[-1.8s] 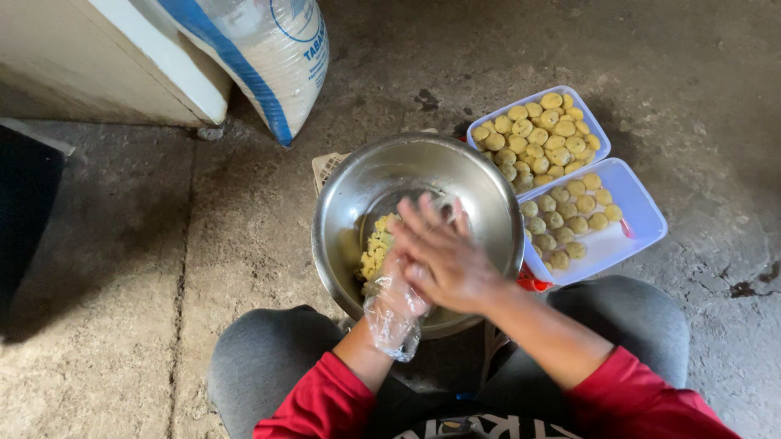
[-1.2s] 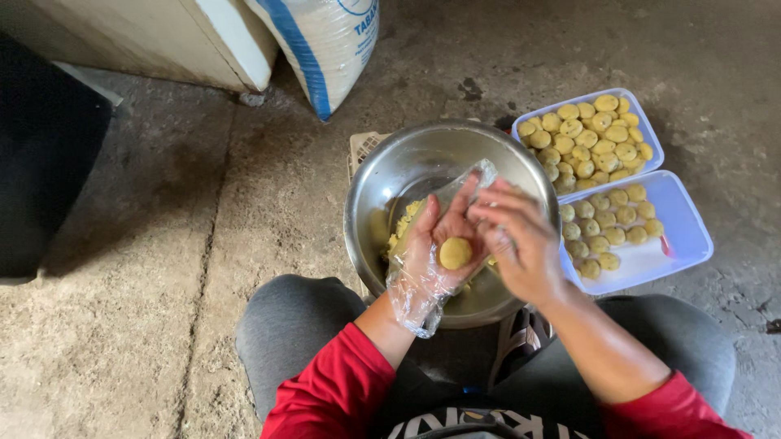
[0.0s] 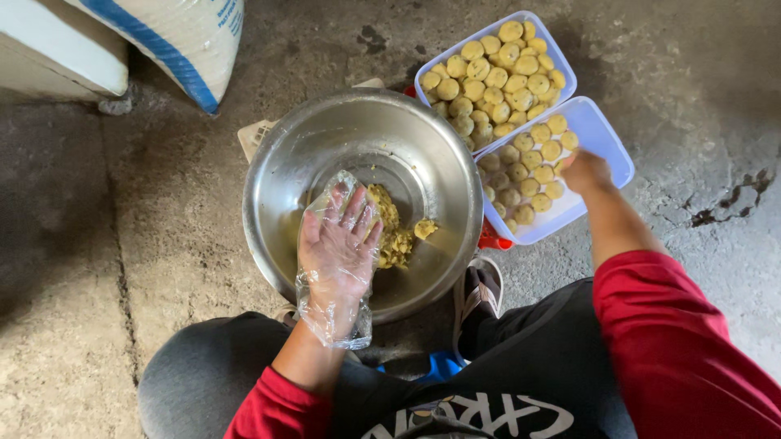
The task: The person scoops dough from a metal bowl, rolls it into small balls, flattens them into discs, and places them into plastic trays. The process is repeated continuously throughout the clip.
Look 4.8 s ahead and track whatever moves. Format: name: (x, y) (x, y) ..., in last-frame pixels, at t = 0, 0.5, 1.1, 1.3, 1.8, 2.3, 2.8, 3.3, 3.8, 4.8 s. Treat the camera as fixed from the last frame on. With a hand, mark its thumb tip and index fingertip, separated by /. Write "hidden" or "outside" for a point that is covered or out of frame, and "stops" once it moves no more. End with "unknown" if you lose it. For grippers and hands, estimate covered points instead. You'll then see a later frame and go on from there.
yellow dough disc: hidden hidden (330, 307) (319, 310) (397, 245) (389, 238) (382, 253) (336, 280) (371, 267) hidden
left hand: (309, 211)/(343, 191) (294, 226)/(330, 202) (348, 260)/(361, 249) (326, 249)/(352, 242) (317, 237)/(359, 221) (335, 228)/(372, 218) (372, 253)/(385, 235) (346, 244)/(342, 240) (332, 225)/(345, 202) (292, 257)/(335, 205)
right hand: (544, 164)/(557, 152) (377, 276)/(387, 229) (362, 255)/(353, 251) (343, 281)/(357, 250) (435, 172)/(412, 180) (439, 159)/(411, 181) (430, 188)/(399, 214) (356, 261)/(359, 228) (400, 193)/(384, 222) (301, 288)/(292, 223)

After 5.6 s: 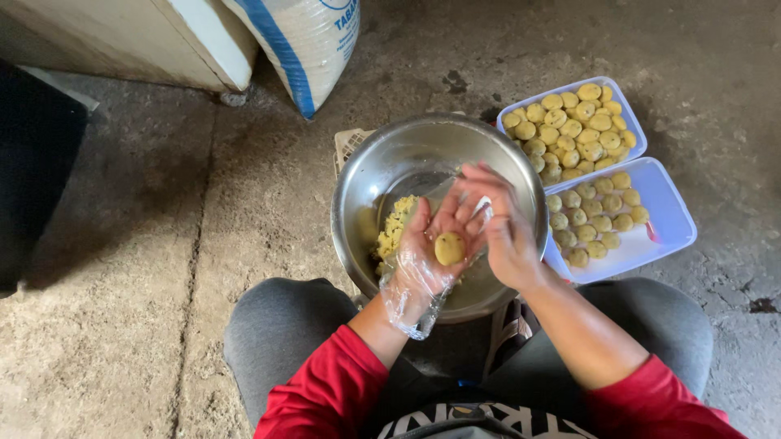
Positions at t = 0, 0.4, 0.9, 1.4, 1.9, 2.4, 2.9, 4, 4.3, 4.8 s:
yellow dough disc: (449, 249) (548, 228) (647, 207) (634, 222) (622, 235) stops
yellow dough disc: hidden hidden hidden hidden (431, 240) (442, 240) (443, 217) (454, 207) (439, 235) (523, 223)
left hand: (417, 194)/(466, 181) (409, 199)/(442, 186) (408, 194)/(436, 181) (377, 178)/(394, 158) (383, 204)/(385, 198) (427, 231)/(430, 220) (433, 212)/(430, 200) (430, 208)/(437, 203) (420, 231)/(426, 219) (451, 232)/(445, 203)
right hand: (480, 222)/(461, 193) (439, 273)/(431, 250) (620, 218)/(637, 205) (558, 157)/(563, 151) (419, 233)/(410, 215) (434, 249)/(435, 225) (439, 225)/(436, 203) (483, 180)/(451, 196) (419, 245)/(422, 221) (518, 187)/(503, 188)

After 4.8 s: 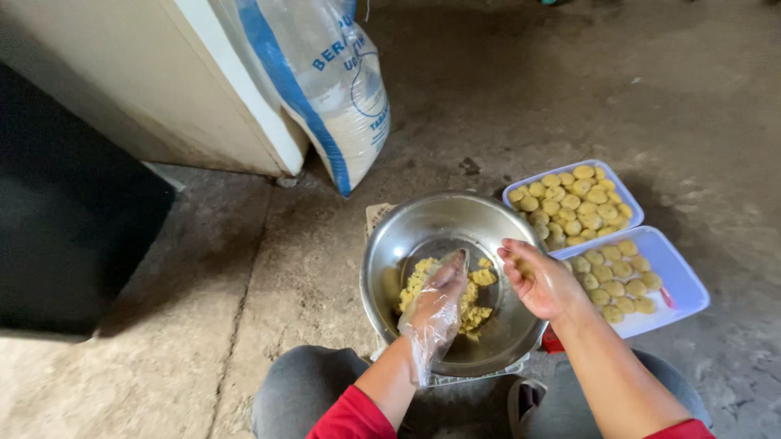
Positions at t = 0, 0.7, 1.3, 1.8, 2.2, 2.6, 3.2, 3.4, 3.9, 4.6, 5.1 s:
yellow dough disc: (524, 268) (499, 259) (478, 287) hidden hidden hidden (433, 288) (504, 280) (652, 264) (645, 286) (645, 286)
yellow dough disc: hidden hidden hidden hidden hidden hidden hidden hidden hidden (484, 248) (454, 266)
left hand: (466, 277)/(461, 256) (428, 249)/(439, 242) (429, 259)/(459, 259) (427, 242)/(461, 238) (421, 268)/(437, 241) (427, 274)/(447, 245) (409, 240)/(445, 227) (412, 251)/(439, 241) (420, 237)/(444, 233) (421, 233)/(432, 231) (447, 271)/(444, 256)
right hand: (516, 240)/(505, 242) (502, 227)/(489, 246) (469, 235)/(451, 246) (425, 263)/(427, 225) (421, 279)/(414, 242) (430, 282)/(417, 252) (438, 296)/(437, 273) (435, 310)/(430, 289) (636, 261)/(649, 246) (481, 259)/(470, 236) (447, 282)/(447, 258)

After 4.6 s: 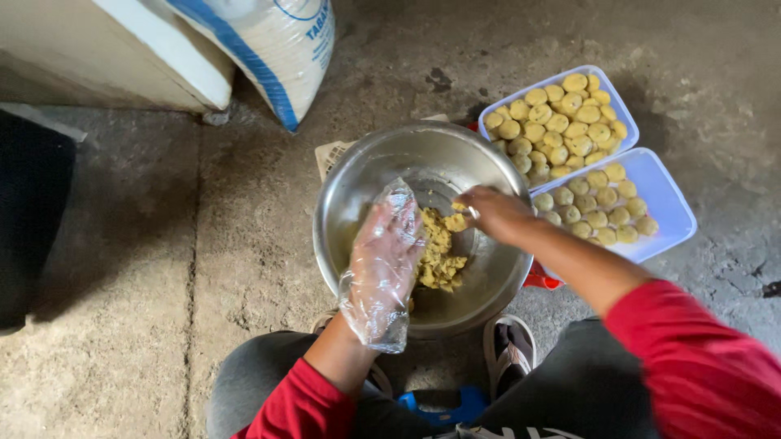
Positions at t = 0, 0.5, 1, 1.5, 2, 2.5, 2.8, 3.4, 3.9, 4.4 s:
yellow dough disc: (460, 206) (423, 243) (437, 245) (485, 226) (475, 215) (464, 219) (457, 221) hidden hidden hidden
left hand: (376, 208)/(393, 194) (415, 247)/(412, 222) (414, 246)/(418, 239) (417, 238)/(424, 206) (403, 224)/(419, 209) (399, 221)/(422, 210) (385, 218)/(415, 204) (406, 243)/(412, 200) (392, 221)/(426, 196) (376, 282)/(384, 227)
right hand: (457, 221)/(443, 192) (416, 262)/(414, 232) (429, 251)/(425, 230) (474, 208)/(460, 197) (480, 179)/(461, 203) (488, 179)/(477, 225) (462, 176)/(451, 217) (400, 234)/(379, 195) (385, 270)/(385, 215) (378, 302)/(361, 259)

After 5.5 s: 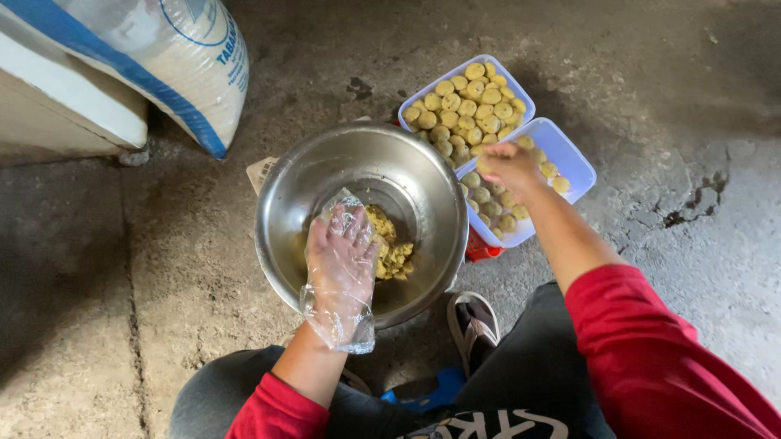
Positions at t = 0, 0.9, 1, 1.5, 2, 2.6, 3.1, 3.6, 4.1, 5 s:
yellow dough disc: hidden hidden (361, 240) (379, 222) (379, 219) (408, 202) (405, 191) (403, 181) hidden hidden
left hand: (316, 219)/(343, 204) (296, 214)/(315, 204) (294, 218)/(313, 207) (355, 224)/(348, 218) (373, 230)/(370, 216) (366, 228)/(361, 196) (319, 207)/(342, 195) (318, 208)/(341, 193) (319, 250)/(342, 193) (359, 225)/(384, 194)
right hand: (468, 148)/(471, 137) (350, 232)/(349, 206) (338, 251)/(329, 221) (362, 205)/(352, 210) (371, 230)/(360, 207) (390, 181)/(379, 185) (411, 144)/(407, 182) (408, 157)/(388, 163) (335, 270)/(308, 236) (343, 233)/(317, 196)

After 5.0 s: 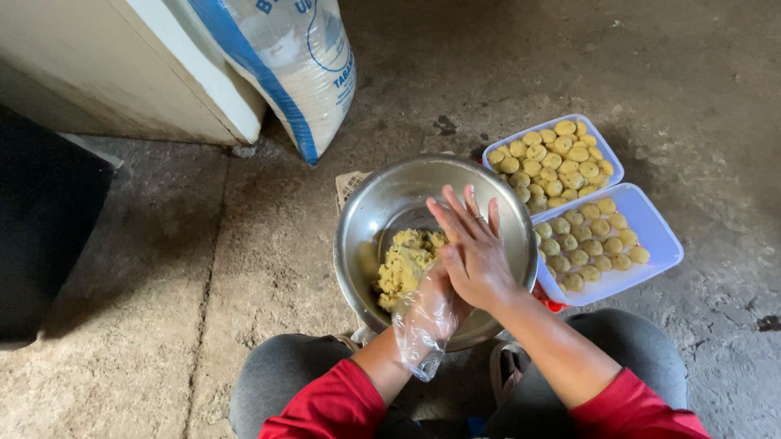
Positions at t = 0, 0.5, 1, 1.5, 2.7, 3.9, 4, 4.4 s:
yellow dough disc: hidden (445, 281) (428, 279) (573, 239) hidden hidden hidden hidden
yellow dough lump: hidden hidden hidden hidden (434, 238) (506, 233) (507, 235) (495, 224)
left hand: (445, 254)/(470, 230) (413, 243)/(444, 217) (397, 227)/(422, 215) (392, 227)/(419, 218) (425, 244)/(428, 233) (443, 241)/(439, 215) (436, 236)/(434, 210) (428, 229)/(432, 211)
right hand: (430, 258)/(414, 220) (486, 266)/(439, 220) (428, 287)/(425, 263) (548, 236)/(551, 231) (425, 244)/(419, 219) (509, 197)/(496, 221) (512, 195)/(499, 222) (513, 194)/(491, 212)

